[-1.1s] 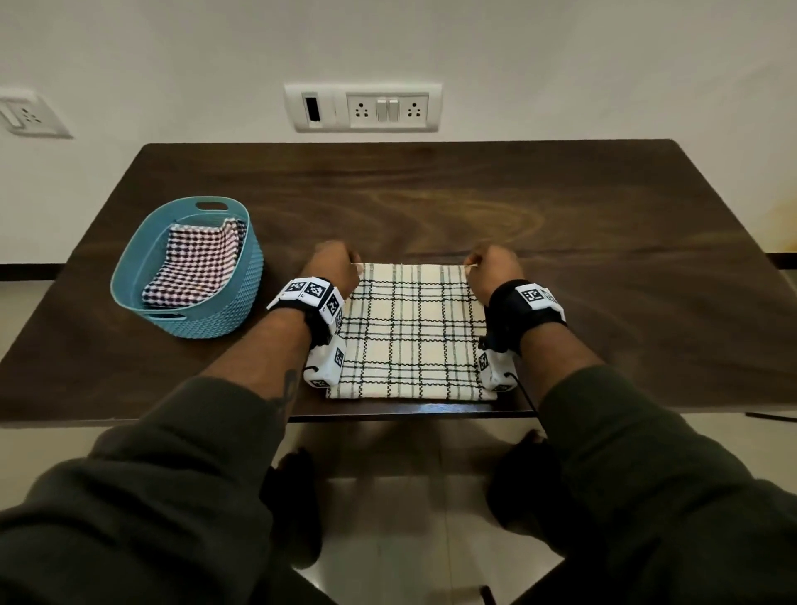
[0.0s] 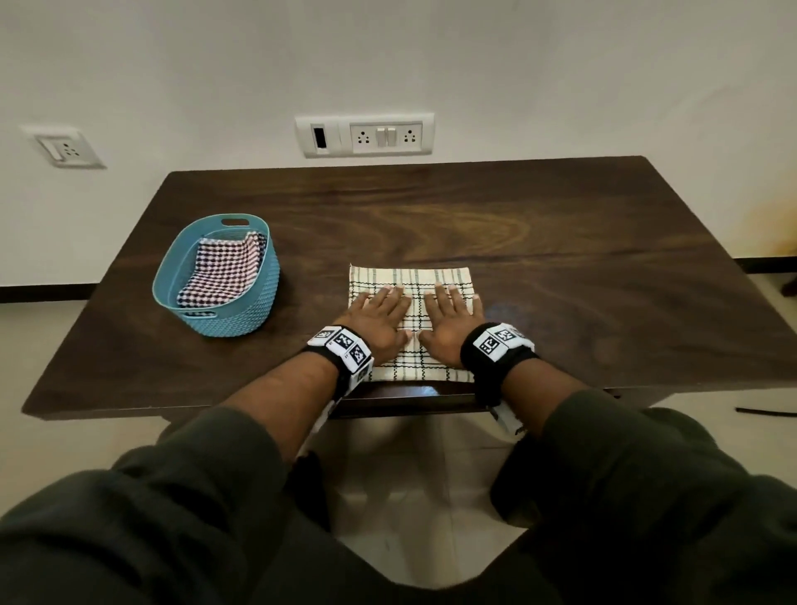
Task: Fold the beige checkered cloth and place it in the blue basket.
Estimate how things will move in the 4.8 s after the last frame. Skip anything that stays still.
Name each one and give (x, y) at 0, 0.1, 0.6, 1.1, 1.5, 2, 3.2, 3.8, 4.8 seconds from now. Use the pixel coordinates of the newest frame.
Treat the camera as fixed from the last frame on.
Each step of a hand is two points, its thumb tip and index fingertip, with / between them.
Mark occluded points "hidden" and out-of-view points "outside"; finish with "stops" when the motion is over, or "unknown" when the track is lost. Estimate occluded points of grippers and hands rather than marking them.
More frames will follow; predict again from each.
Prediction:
beige checkered cloth: (412, 322) (411, 323) (414, 330) (412, 346) (407, 342) (410, 331) (408, 329) (410, 329) (385, 349)
left hand: (409, 329)/(404, 293) (401, 341)/(392, 305) (399, 372)/(384, 333) (357, 402)/(367, 368) (356, 330)/(340, 336) (361, 304)/(339, 312) (386, 311)/(376, 299) (394, 337)/(380, 294) (360, 397)/(381, 347)
right hand: (419, 331)/(431, 292) (418, 345)/(434, 307) (420, 377)/(440, 334) (475, 404)/(458, 359) (466, 336)/(478, 347) (468, 317)/(475, 322) (431, 318)/(435, 293) (432, 345)/(450, 302) (436, 414)/(403, 353)

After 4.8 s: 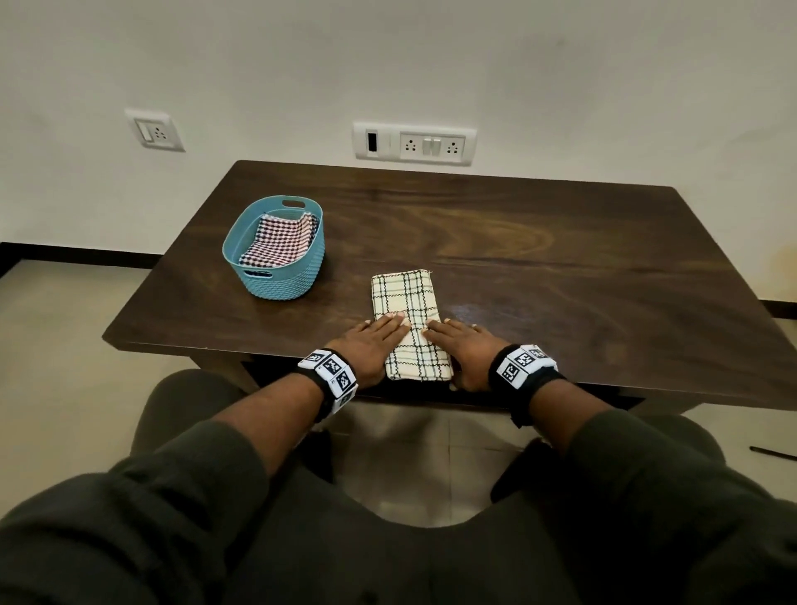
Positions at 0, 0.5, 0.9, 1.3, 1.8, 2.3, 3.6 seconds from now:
beige checkered cloth: (411, 324) (413, 309) (413, 310) (412, 311) (409, 315) (417, 313) (279, 236)
left hand: (384, 363)/(408, 323) (404, 299)/(399, 301) (391, 296)/(373, 293) (390, 291)/(372, 279) (407, 319)/(400, 287) (400, 310)/(381, 302) (260, 223)/(249, 216)
right hand: (451, 386)/(427, 330) (429, 309)/(428, 307) (435, 296)/(442, 309) (434, 287)/(452, 281) (407, 321)/(418, 289) (435, 314)/(440, 319) (297, 211)/(300, 209)

